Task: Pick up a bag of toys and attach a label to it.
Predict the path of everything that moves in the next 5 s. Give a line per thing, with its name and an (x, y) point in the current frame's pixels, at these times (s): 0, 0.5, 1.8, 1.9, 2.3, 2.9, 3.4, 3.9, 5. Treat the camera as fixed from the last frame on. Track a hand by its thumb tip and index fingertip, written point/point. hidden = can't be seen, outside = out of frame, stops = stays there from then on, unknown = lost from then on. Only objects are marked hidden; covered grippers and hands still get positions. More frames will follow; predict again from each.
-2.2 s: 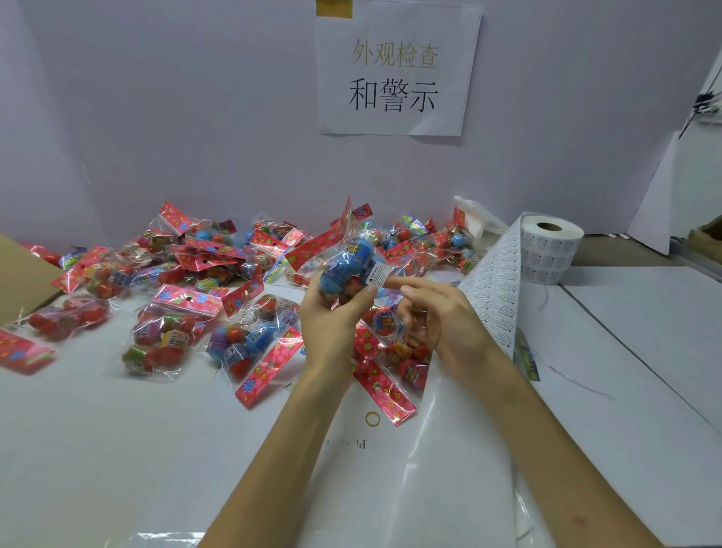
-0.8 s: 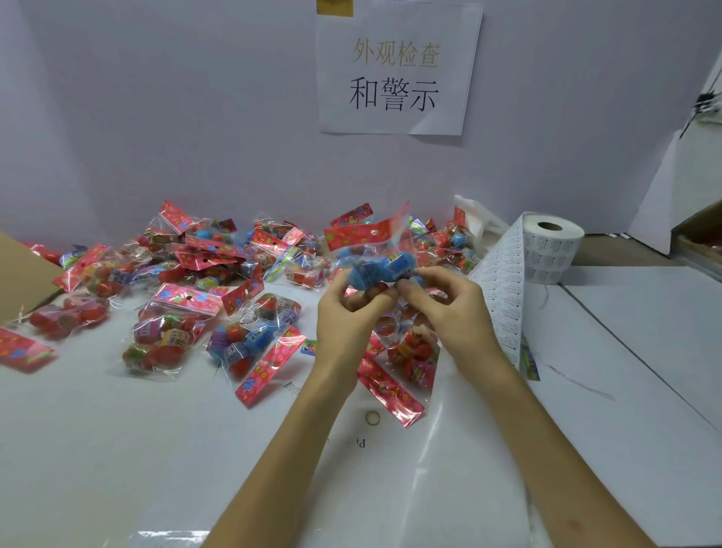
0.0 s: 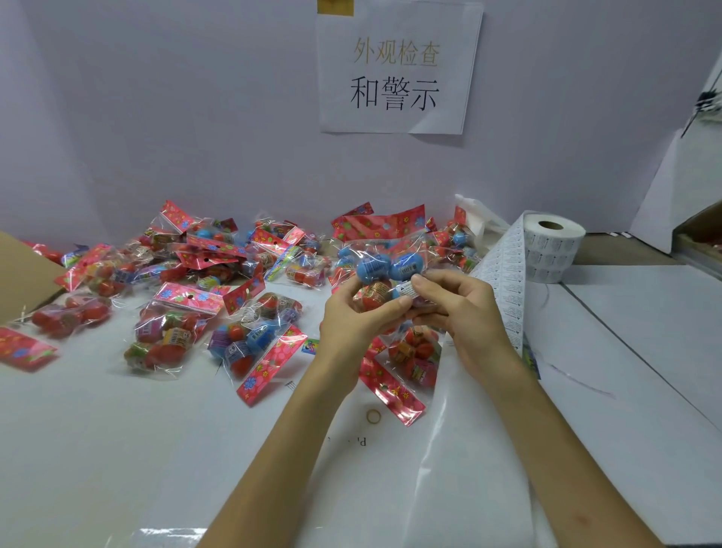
clear toy bag with mostly blue toys and red header: (384, 266) (379, 264) (377, 269) (377, 269) (378, 267) (415, 286) (667, 176) hidden hidden
small white printed label: (405, 292) (400, 293) (399, 301) (400, 300) (403, 293) (428, 325) hidden hidden hidden
left hand: (411, 301)/(393, 271) (402, 291)/(391, 272) (395, 289)/(385, 273) (394, 288)/(385, 272) (411, 293)/(389, 270) (418, 295)/(411, 287) (403, 285)/(401, 284) (379, 299)/(378, 289) (403, 285)/(391, 286)
right hand: (413, 278)/(408, 282) (408, 279)/(402, 281) (404, 289)/(401, 286) (406, 288)/(400, 284) (413, 280)/(403, 291) (429, 274)/(426, 272) (682, 212)/(679, 202) (517, 212)/(507, 204) (426, 260)/(415, 253)

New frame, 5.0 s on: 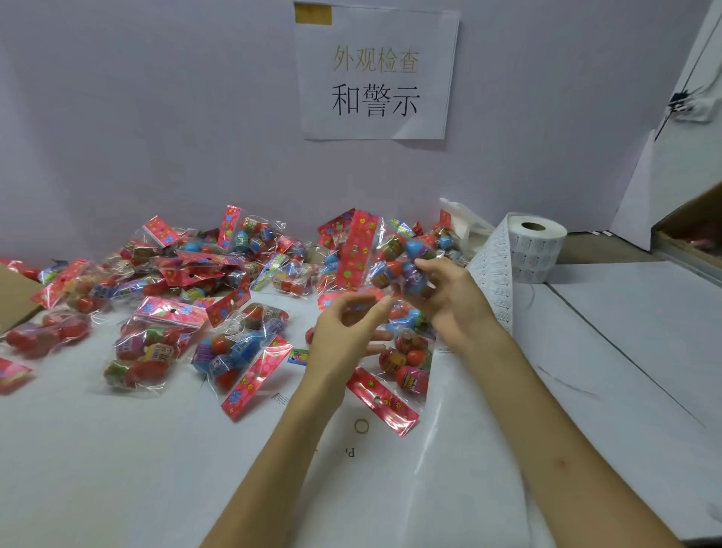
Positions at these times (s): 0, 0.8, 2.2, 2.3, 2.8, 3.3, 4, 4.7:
clear toy bag with multicolored toys and red header: (386, 260) (395, 274) (391, 301) (392, 301) (392, 291) (388, 291) (394, 293) (371, 291)
left hand: (387, 291)/(376, 293) (364, 284)/(366, 285) (384, 307)/(371, 295) (382, 306)/(368, 295) (379, 302)/(368, 287) (376, 305)/(366, 288) (387, 301)/(381, 292) (375, 304)/(365, 290)
right hand: (410, 266)/(400, 259) (387, 273)/(382, 267) (395, 271)/(397, 267) (390, 278)/(396, 268) (392, 274)/(398, 265) (390, 276)/(392, 263) (392, 277)/(400, 263) (386, 280)/(382, 279)

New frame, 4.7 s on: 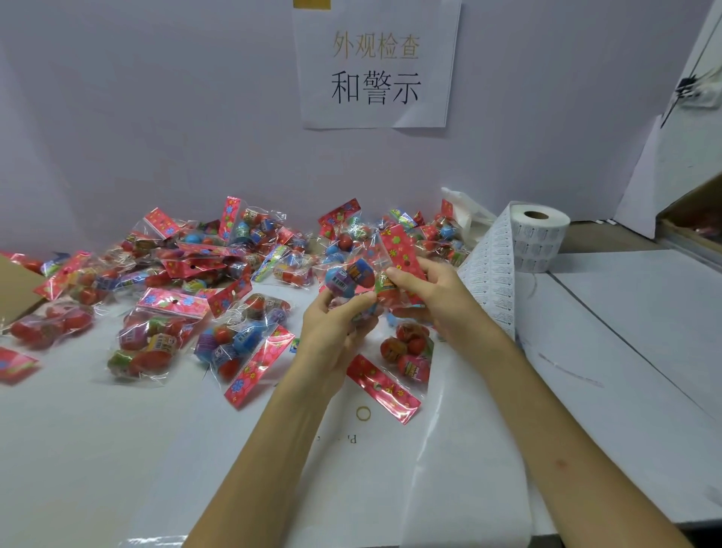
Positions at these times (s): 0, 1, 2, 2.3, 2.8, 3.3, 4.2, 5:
clear toy bag with multicolored toys and red header: (372, 280) (385, 277) (378, 275) (381, 278) (366, 286) (360, 290) hidden hidden
left hand: (376, 293)/(367, 280) (396, 307)/(376, 274) (395, 296)/(381, 282) (398, 311)/(383, 285) (366, 288)/(365, 289) (368, 282)/(342, 270) (404, 299)/(385, 281) (407, 301)/(405, 291)
right hand: (387, 269)/(383, 268) (403, 254)/(396, 260) (398, 266)/(396, 276) (399, 272)/(400, 281) (382, 287)/(387, 296) (430, 261)/(432, 249) (431, 270)/(419, 276) (414, 290)/(399, 299)

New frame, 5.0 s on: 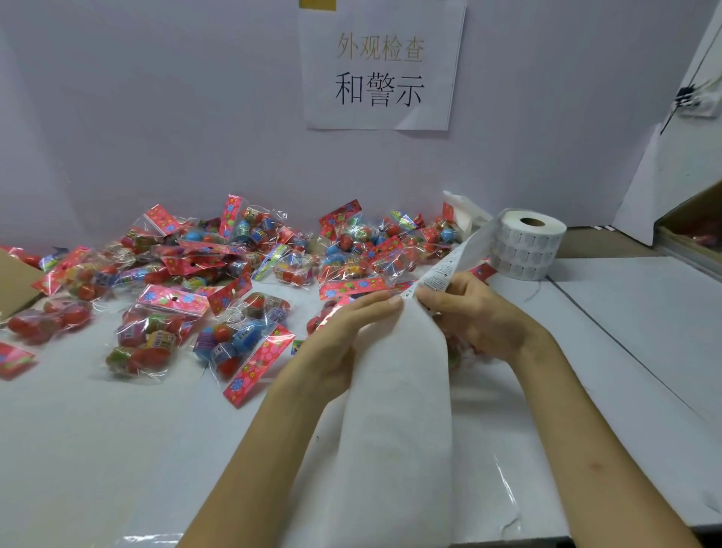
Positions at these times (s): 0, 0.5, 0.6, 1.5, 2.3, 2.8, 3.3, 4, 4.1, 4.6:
roll of white labels with trailing backing strip: (527, 245) (527, 241) (528, 243) (550, 233) (560, 233) (566, 234) stops
left hand: (408, 302)/(405, 292) (413, 317)/(401, 280) (413, 321)/(403, 284) (425, 344)/(411, 298) (406, 333)/(399, 289) (412, 328)/(404, 286) (418, 331)/(414, 290) (415, 336)/(414, 293) (414, 336)/(413, 293) (425, 341)/(421, 296)
right hand: (414, 292)/(399, 300) (475, 261)/(470, 251) (478, 268)/(476, 253) (549, 227)/(537, 215) (409, 327)/(415, 311) (416, 321)/(424, 321) (429, 314)/(429, 314) (432, 305)/(432, 306) (427, 308)/(430, 307) (433, 308)/(439, 312)

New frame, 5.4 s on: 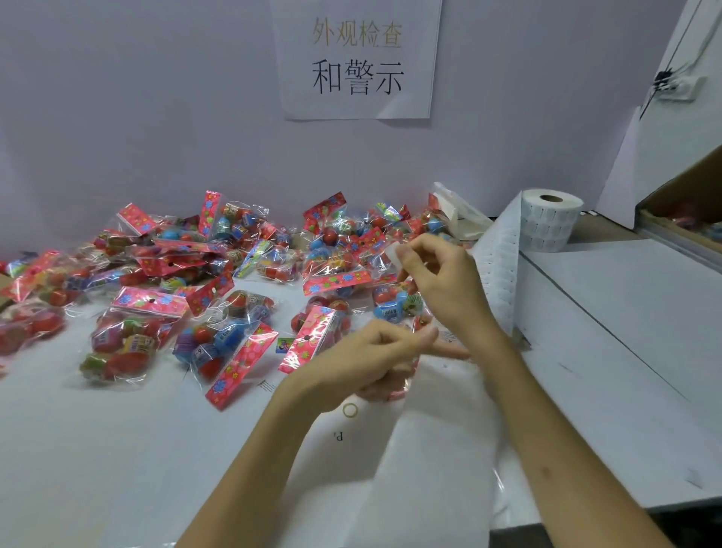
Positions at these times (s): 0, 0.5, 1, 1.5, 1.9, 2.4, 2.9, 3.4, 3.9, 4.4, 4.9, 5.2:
clear toy bag with multicolored toys and red header: (393, 373) (393, 373) (393, 373) (393, 373) (393, 373) (393, 373) (364, 374) (363, 375) (363, 265) (311, 258) (300, 262) (296, 263)
small white printed label: (395, 254) (371, 273) (365, 281) (372, 297) (372, 285) hidden hidden hidden hidden (385, 241) (350, 263) (348, 262)
left hand: (439, 319)/(456, 360) (370, 269)/(389, 290) (368, 292)/(380, 300) (373, 310)/(396, 296) (352, 296)/(347, 257) (322, 282)/(322, 261) (317, 283)/(321, 264) (321, 284)/(327, 272) (364, 264)/(345, 270) (334, 267)/(341, 273) (329, 263)/(335, 265) (327, 262)/(330, 266)
right hand: (396, 244)/(400, 263) (368, 271)/(371, 274) (382, 291)/(366, 259) (375, 294)/(382, 286) (372, 286)/(378, 275) (369, 321)/(362, 275) (379, 331)/(358, 296) (347, 338)/(346, 288) (394, 260)/(423, 222) (419, 240)/(389, 244) (390, 260)/(355, 264) (386, 263)/(355, 262)

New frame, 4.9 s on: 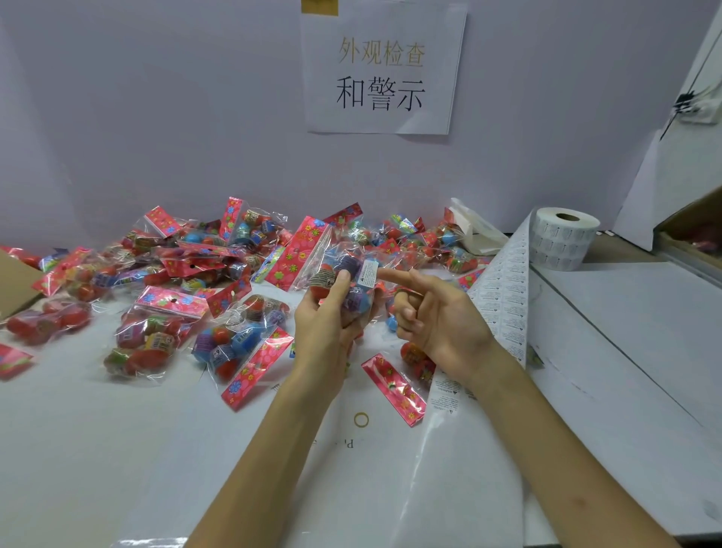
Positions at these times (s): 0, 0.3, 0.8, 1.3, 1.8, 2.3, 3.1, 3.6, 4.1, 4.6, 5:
clear toy bag with multicolored toys and red header: (331, 271) (327, 272) (352, 263) (358, 264) (365, 267) (360, 268) (359, 271) (366, 267) (363, 266) stops
small white printed label: (368, 273) (365, 272) (387, 294) (385, 291) (391, 302) (387, 290) (385, 286) (389, 298) (387, 297) (383, 295) (382, 291)
left hand: (346, 273)/(352, 274) (345, 272)/(347, 275) (373, 279)/(369, 274) (386, 289)/(361, 269) (384, 290)/(362, 268) (374, 281)/(354, 265) (381, 284)/(345, 264) (381, 286)/(358, 268) (377, 279)/(361, 264) (370, 273)/(357, 262) (366, 269)/(346, 265)
right hand: (407, 272)/(373, 274) (402, 275)/(372, 272) (387, 281)/(395, 260) (392, 282)/(391, 279) (393, 289)/(393, 294) (385, 288)/(386, 284) (397, 287)/(386, 283) (393, 289)/(395, 293) (397, 282)/(388, 287) (393, 286)/(388, 281) (396, 279)/(384, 281)

